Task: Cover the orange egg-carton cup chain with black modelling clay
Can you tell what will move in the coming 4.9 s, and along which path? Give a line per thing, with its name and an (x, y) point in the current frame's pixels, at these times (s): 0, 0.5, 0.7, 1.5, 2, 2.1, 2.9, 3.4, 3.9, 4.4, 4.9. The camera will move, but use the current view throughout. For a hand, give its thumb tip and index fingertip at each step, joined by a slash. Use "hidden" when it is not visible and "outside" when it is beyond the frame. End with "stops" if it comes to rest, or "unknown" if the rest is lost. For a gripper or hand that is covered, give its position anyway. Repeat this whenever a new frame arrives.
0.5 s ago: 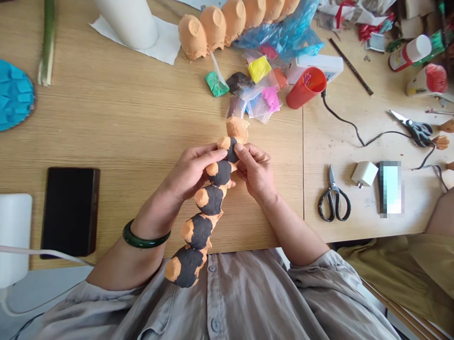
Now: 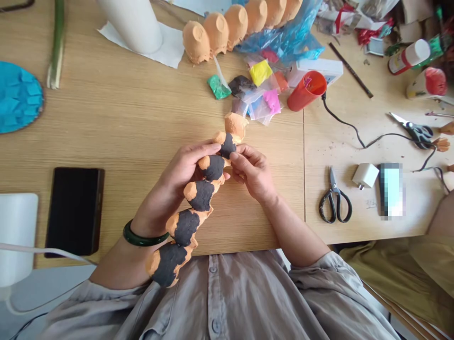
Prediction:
orange egg-carton cup chain with black clay: (204, 186) (206, 182) (208, 182) (211, 179) (208, 182) (208, 184) (203, 188) (205, 186) (208, 190) (208, 189) (199, 183)
left hand: (229, 144)/(225, 154) (220, 140)/(223, 144) (222, 140)/(224, 142) (225, 143)/(218, 125) (227, 140)/(223, 142) (228, 141)/(224, 145) (228, 144)/(223, 154) (230, 142)/(228, 145) (233, 147)/(231, 147) (232, 148)/(231, 147) (220, 135)/(217, 143)
right hand: (229, 149)/(233, 160) (230, 148)/(225, 147) (228, 151)/(224, 145) (235, 153)/(225, 139) (239, 156)/(227, 134) (242, 155)/(230, 130) (240, 153)/(226, 132) (236, 141)/(231, 150) (244, 138)/(241, 158) (242, 137)/(245, 151) (257, 124)/(257, 127)

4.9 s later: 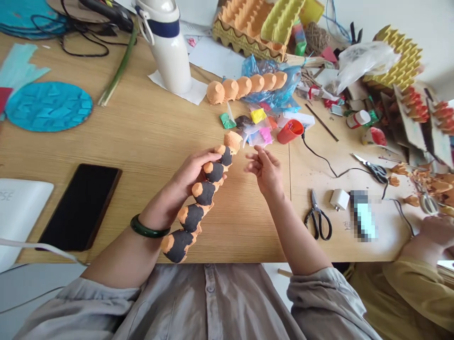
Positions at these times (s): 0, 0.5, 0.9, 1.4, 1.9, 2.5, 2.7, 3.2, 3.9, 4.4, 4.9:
orange egg-carton cup chain with black clay: (207, 186) (204, 187) (209, 191) (210, 192) (213, 194) (214, 198) (214, 198) (209, 194) (216, 199) (217, 199) (218, 202)
left hand: (230, 151)/(225, 157) (228, 143)/(223, 161) (228, 151)/(227, 166) (229, 151)/(225, 167) (236, 155)/(235, 166) (243, 160)/(238, 172) (242, 159)/(237, 172) (235, 154)/(227, 171) (243, 160)/(244, 162) (243, 161)/(245, 160) (245, 169)/(247, 166)
right hand: (254, 149)/(253, 151) (245, 160)/(243, 156) (246, 163)/(243, 158) (249, 159)/(248, 164) (252, 162)/(249, 158) (246, 169)/(238, 165) (245, 172)/(235, 165) (239, 177)/(229, 161) (244, 165)/(245, 179) (246, 164)/(245, 176) (243, 167)/(248, 177)

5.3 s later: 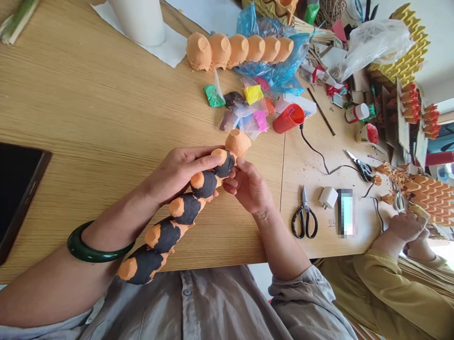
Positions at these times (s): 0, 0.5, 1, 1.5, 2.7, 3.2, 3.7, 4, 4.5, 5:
left hand: (230, 153)/(235, 156) (231, 156)/(234, 161) (233, 152)/(234, 158) (232, 158)/(229, 148) (231, 158)/(233, 147) (233, 167)/(232, 147) (234, 172)/(232, 147) (231, 163)/(229, 145) (230, 164)/(232, 146) (232, 167)/(233, 149)
right hand: (233, 155)/(235, 170) (223, 167)/(228, 172) (224, 167)/(225, 168) (229, 161)/(235, 174) (241, 142)/(240, 168) (239, 154)/(235, 166) (234, 158)/(234, 169) stops

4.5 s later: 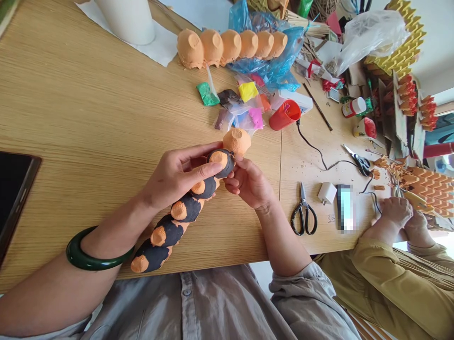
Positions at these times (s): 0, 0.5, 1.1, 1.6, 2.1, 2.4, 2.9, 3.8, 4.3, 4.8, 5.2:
left hand: (225, 163)/(227, 145) (228, 166)/(229, 148) (224, 156)/(222, 140) (221, 153)/(216, 134) (217, 151)/(216, 132) (219, 151)/(218, 132) (219, 148)/(222, 137) (226, 161)/(224, 144) (227, 168)/(227, 146) (221, 155)/(221, 135) (220, 156)/(218, 134)
right hand: (229, 152)/(230, 165) (229, 154)/(231, 168) (232, 166)/(221, 154) (231, 162)/(220, 147) (233, 165)/(220, 149) (245, 159)/(235, 147) (230, 153)/(228, 167) (229, 154)/(226, 166) (228, 150)/(229, 168) (248, 145)/(235, 168) (233, 164)/(219, 153)

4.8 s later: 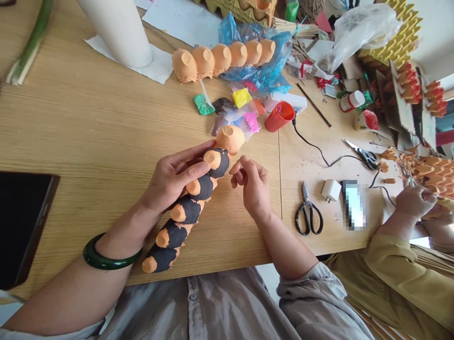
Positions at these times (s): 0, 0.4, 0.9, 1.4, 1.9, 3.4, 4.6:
orange egg-carton cup chain with black clay: (192, 202) (193, 201) (187, 201) (184, 197) (183, 195) (204, 204) (195, 204)
left hand: (215, 161)/(215, 142) (215, 161)/(213, 141) (208, 153)/(212, 138) (211, 148)/(215, 155) (206, 141)/(203, 159) (223, 156)/(221, 157) (218, 158)/(221, 150)
right hand: (241, 149)/(231, 172) (228, 168)/(215, 159) (231, 168)/(218, 156) (217, 176)/(205, 165) (229, 159)/(220, 165) (215, 163)/(225, 179) (228, 157)/(221, 168)

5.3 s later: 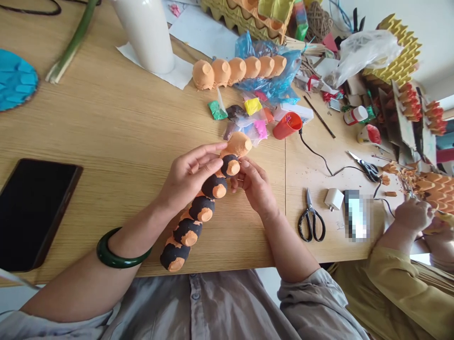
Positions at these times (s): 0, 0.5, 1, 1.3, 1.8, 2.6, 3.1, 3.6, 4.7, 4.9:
orange egg-carton cup chain with black clay: (206, 200) (203, 205) (198, 210) (200, 211) (201, 211) (202, 212) (203, 212) (200, 213) (200, 194) (203, 198)
left hand: (229, 159)/(228, 147) (228, 153)/(226, 169) (231, 165)/(222, 174) (230, 166)/(225, 179) (224, 170)/(223, 180) (227, 173)/(220, 183) (224, 172)/(221, 182) (222, 164)/(225, 180) (224, 153)/(228, 171) (227, 155)/(231, 169)
right hand: (240, 159)/(233, 164) (229, 169)/(228, 160) (216, 179)/(220, 165) (217, 177)/(222, 164) (215, 179)/(221, 165) (211, 184)/(220, 165) (210, 184)/(221, 165) (228, 167)/(223, 169) (225, 168)/(225, 173) (222, 170)/(227, 178)

